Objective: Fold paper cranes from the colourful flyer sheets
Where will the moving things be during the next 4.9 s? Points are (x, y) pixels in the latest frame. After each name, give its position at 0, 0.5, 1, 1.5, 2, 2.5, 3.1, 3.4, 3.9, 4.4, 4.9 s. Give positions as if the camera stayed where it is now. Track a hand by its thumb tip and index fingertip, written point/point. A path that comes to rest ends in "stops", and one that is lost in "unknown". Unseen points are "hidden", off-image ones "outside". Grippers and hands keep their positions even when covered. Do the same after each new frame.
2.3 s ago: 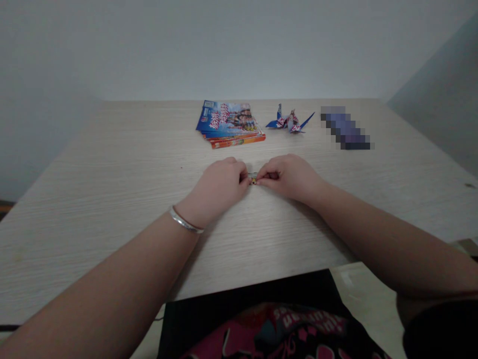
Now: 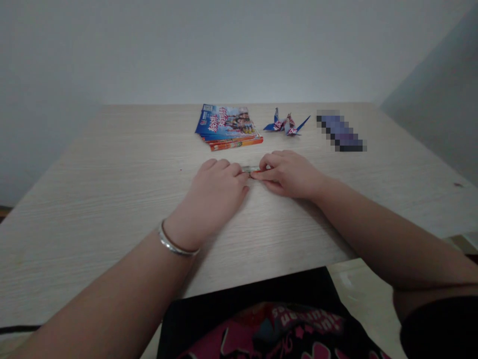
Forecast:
red, orange and white folded flyer paper: (250, 172) (250, 172) (252, 172) (251, 179) (252, 179) stops
right hand: (261, 181)/(253, 180) (263, 181)/(256, 180) (263, 181)/(260, 182) (260, 180)/(250, 170) (255, 183)/(248, 176) (255, 183)/(253, 183) (255, 178)/(254, 181) (257, 175)/(252, 176) (254, 179)/(252, 179) (253, 181)/(252, 182) (257, 182)/(259, 184)

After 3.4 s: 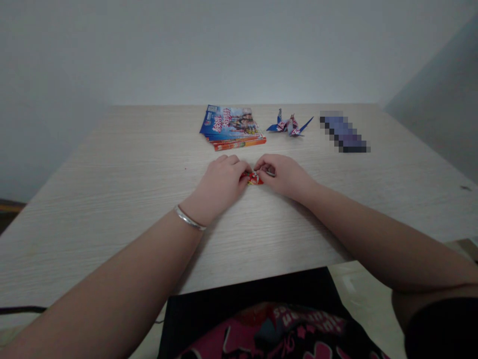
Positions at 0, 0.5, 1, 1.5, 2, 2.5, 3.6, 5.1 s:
right hand: (259, 174)/(254, 174) (256, 177)/(255, 177) (256, 180)/(254, 180) (259, 180)/(261, 182) (264, 180)/(262, 179) (265, 180)/(265, 181) (268, 183)/(265, 182) (272, 176)/(270, 178)

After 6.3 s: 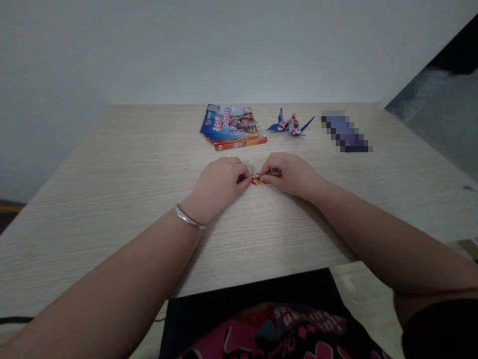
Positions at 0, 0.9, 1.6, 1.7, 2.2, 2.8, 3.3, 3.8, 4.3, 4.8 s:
red, orange and white folded flyer paper: (256, 178) (262, 179) (256, 183) (255, 183) (255, 182) (255, 184) (255, 180) (257, 179) (257, 169) (258, 169)
left hand: (247, 177)/(243, 184) (254, 181)/(257, 169) (248, 181)/(249, 183) (248, 181)/(249, 184) (250, 184)/(249, 188) (247, 183)/(248, 187) (248, 180)/(247, 185) (250, 185)/(248, 187) (251, 188)/(252, 180) (257, 191)/(258, 176)
right hand: (262, 179)/(260, 179) (261, 178)/(263, 178) (261, 181)/(259, 182) (261, 182)/(258, 183) (261, 184)/(260, 186) (263, 182)/(261, 183) (262, 180)/(261, 181) (260, 182)/(260, 183) (267, 173)/(263, 174) (269, 169)/(263, 172)

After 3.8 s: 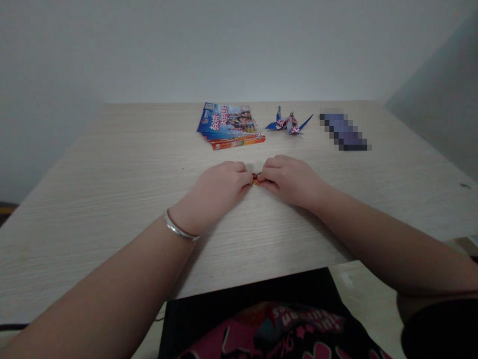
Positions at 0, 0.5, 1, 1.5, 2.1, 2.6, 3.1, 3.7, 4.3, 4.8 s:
red, orange and white folded flyer paper: (255, 178) (255, 168) (256, 168) (260, 167) (260, 167) (259, 168) (259, 173) (254, 183) stops
left hand: (248, 185)/(246, 187) (249, 188)/(250, 180) (255, 191)/(256, 176) (262, 197)/(262, 171) (260, 193)/(263, 172) (262, 199)/(262, 171) (261, 192)/(262, 180) (247, 189)/(251, 186) stops
right hand: (258, 182)/(258, 183) (265, 172)/(261, 173) (268, 168)/(261, 172) (277, 160)/(268, 160) (277, 157)/(269, 158) (269, 169)/(260, 159) (269, 168)/(259, 157) (264, 179)/(257, 179) stops

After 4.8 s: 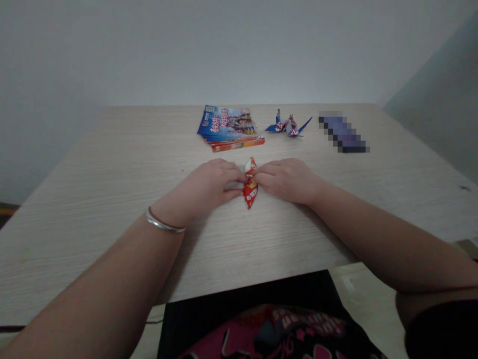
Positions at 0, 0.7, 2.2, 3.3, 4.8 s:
left hand: (242, 190)/(245, 187) (244, 190)/(246, 189) (247, 181)/(244, 179) (246, 181)/(242, 182) (247, 178)/(245, 175)
right hand: (259, 182)/(257, 182) (257, 183)/(256, 185) (256, 179)/(255, 180) (254, 182)/(256, 184) (251, 176)/(250, 174)

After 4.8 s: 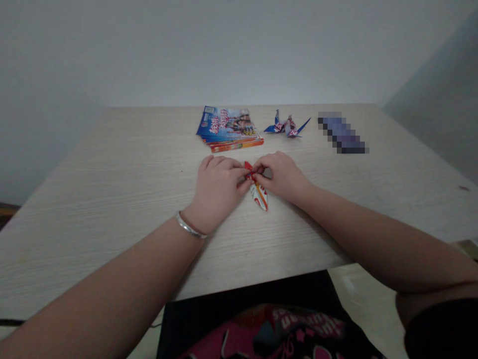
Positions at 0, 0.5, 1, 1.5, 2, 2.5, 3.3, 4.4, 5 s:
red, orange and white folded flyer paper: (256, 185) (256, 187) (258, 186) (258, 186) (265, 173) (263, 171) (259, 185) (257, 182) (257, 177)
left hand: (251, 179)/(249, 176) (251, 180)/(252, 175) (252, 181)/(251, 175) (250, 181)/(250, 176) (255, 179)/(255, 172) (251, 178)/(256, 164) (251, 179)/(252, 177) (248, 184)/(250, 186) (253, 182)/(251, 179)
right hand: (254, 177)/(253, 175) (254, 179)/(254, 175) (256, 182)/(256, 173) (258, 182)/(257, 168) (259, 179)/(249, 164) (268, 176)/(259, 166) (266, 182)/(257, 185) (263, 179)/(258, 180) (264, 178)/(261, 179)

